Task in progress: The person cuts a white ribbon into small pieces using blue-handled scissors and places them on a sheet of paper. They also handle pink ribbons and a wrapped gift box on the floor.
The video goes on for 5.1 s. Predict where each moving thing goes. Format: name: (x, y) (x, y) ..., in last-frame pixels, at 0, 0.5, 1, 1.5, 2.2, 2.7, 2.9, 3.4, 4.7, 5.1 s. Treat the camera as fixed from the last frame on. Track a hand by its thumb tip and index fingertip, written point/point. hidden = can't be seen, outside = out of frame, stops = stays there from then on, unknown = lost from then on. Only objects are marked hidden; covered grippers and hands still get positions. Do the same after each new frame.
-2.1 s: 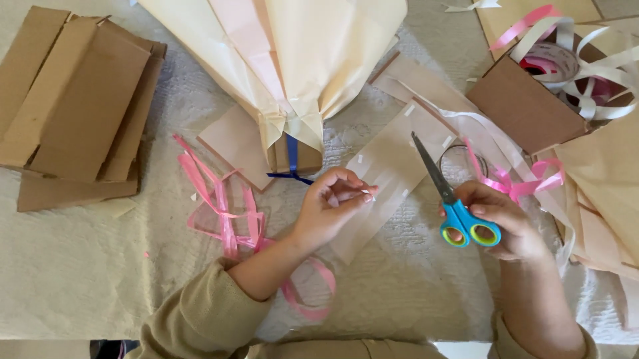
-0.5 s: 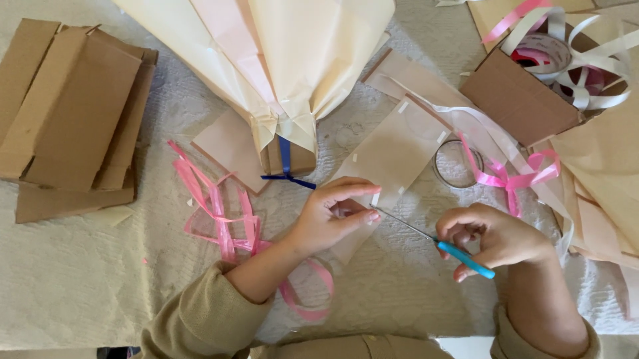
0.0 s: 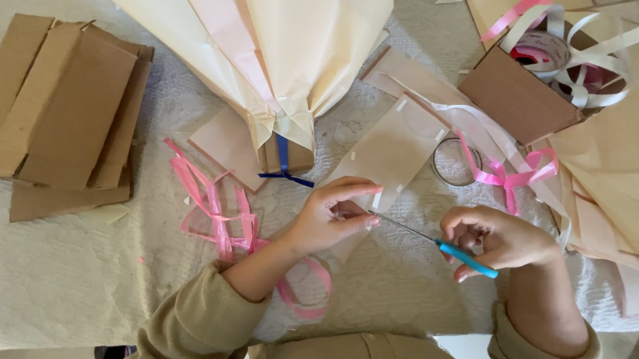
blue-handled scissors: (439, 242) (457, 180) (434, 197) (443, 191) stops
translucent paper strip with white tape tabs: (384, 168) (384, 168) (384, 168) (384, 168) (384, 168) (384, 168) (384, 168) (384, 168) (360, 189) (356, 185)
small white tape piece: (376, 200) (372, 185) (385, 198) hidden hidden hidden hidden hidden hidden hidden
small white tape piece: hidden (370, 212) (365, 225) (386, 219) (349, 244) hidden hidden hidden hidden hidden
left hand: (375, 223)/(380, 189) (370, 209)/(374, 176) (366, 203)/(378, 177) (371, 215)/(393, 192) (341, 247)/(351, 222) (337, 249)/(350, 222) (341, 248)/(352, 220) (339, 256)/(351, 215) (360, 239)/(374, 216) (375, 215)/(378, 199)
right hand: (455, 282)/(454, 244) (452, 212)/(465, 188) (447, 221)/(440, 201) (392, 217)/(393, 206) (357, 243)/(355, 232) (347, 254)/(350, 245) (347, 248)/(354, 234) (357, 241)/(358, 231) (429, 182)/(429, 174) (391, 207)/(388, 201)

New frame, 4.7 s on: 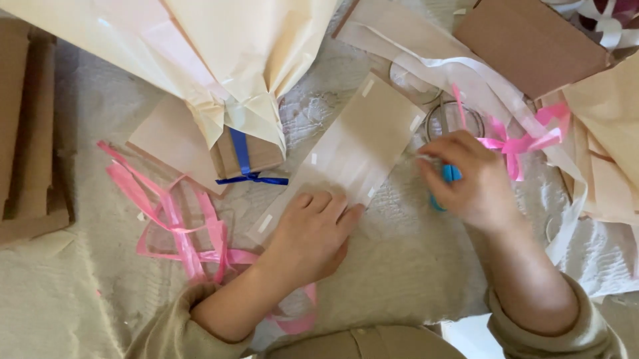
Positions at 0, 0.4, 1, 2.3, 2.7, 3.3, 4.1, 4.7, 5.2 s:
translucent paper strip with white tape tabs: (339, 179) (334, 176) (334, 176) (334, 176) (334, 176) (333, 175) (339, 178) (344, 197) (341, 205)
left hand: (346, 236)/(359, 210) (360, 207)/(362, 188) (362, 206)/(365, 180) (358, 209)/(356, 172) (358, 208)/(357, 172) (356, 207)/(367, 181) (362, 205)/(364, 191) (371, 232)/(371, 205) (371, 242)/(371, 211)
right hand: (420, 162)/(419, 153) (378, 195)/(374, 189) (372, 196)/(370, 188) (371, 186)/(369, 183) (370, 186)/(371, 182) (412, 165)/(411, 163) (436, 156)/(431, 147) (399, 167)/(404, 148) (380, 185)/(381, 163)

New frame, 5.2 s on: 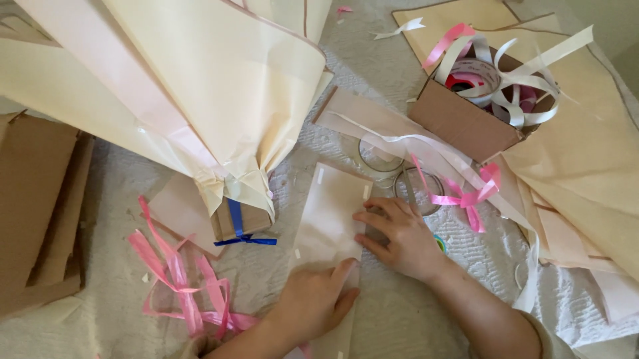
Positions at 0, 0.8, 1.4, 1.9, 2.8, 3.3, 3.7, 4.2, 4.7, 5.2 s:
translucent paper strip with white tape tabs: (326, 257) (331, 275) stops
left hand: (354, 292)/(352, 262) (353, 213)/(354, 202) (355, 216)/(349, 191) (355, 216)/(349, 192) (356, 216)/(347, 192) (356, 215)/(348, 193) (356, 217)/(347, 192) (356, 216)/(349, 188) (355, 216)/(347, 193) (356, 218)/(349, 188)
right hand: (358, 238)/(357, 219) (364, 221)/(358, 209) (363, 202)/(356, 188) (364, 198)/(356, 191) (364, 194)/(357, 187) (367, 193)/(361, 189) (363, 192)/(360, 188) (365, 193)/(364, 190) (364, 196)/(358, 192) (364, 205)/(363, 196)

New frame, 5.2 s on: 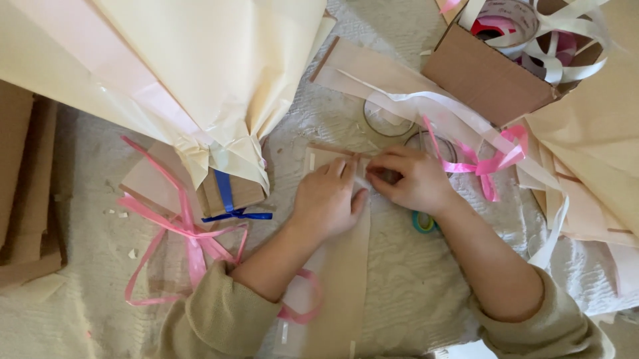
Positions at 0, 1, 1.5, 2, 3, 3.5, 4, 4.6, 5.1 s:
right hand: (371, 178)/(370, 168) (371, 169)/(370, 166) (368, 173)/(370, 168) (368, 174)/(370, 169) (374, 166)/(374, 161) (371, 178)/(373, 176) (370, 176)/(373, 172) (371, 167)/(374, 164) (362, 181)/(373, 175)

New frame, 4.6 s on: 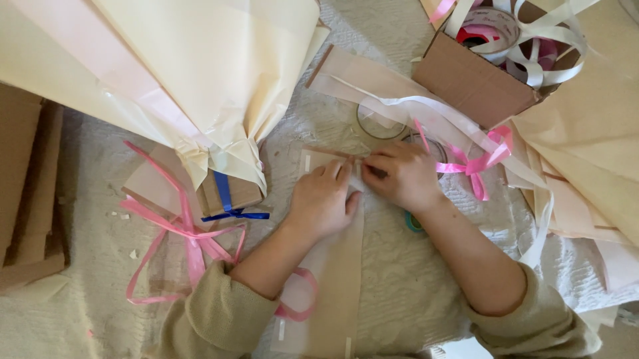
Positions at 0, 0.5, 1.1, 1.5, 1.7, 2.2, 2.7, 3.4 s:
right hand: (363, 168)/(366, 165) (356, 181)/(366, 175) (363, 168)/(370, 168) (361, 178)/(362, 170) (362, 182)/(364, 176) (361, 178)/(367, 176) (367, 181)/(364, 173) (361, 180)/(363, 175)

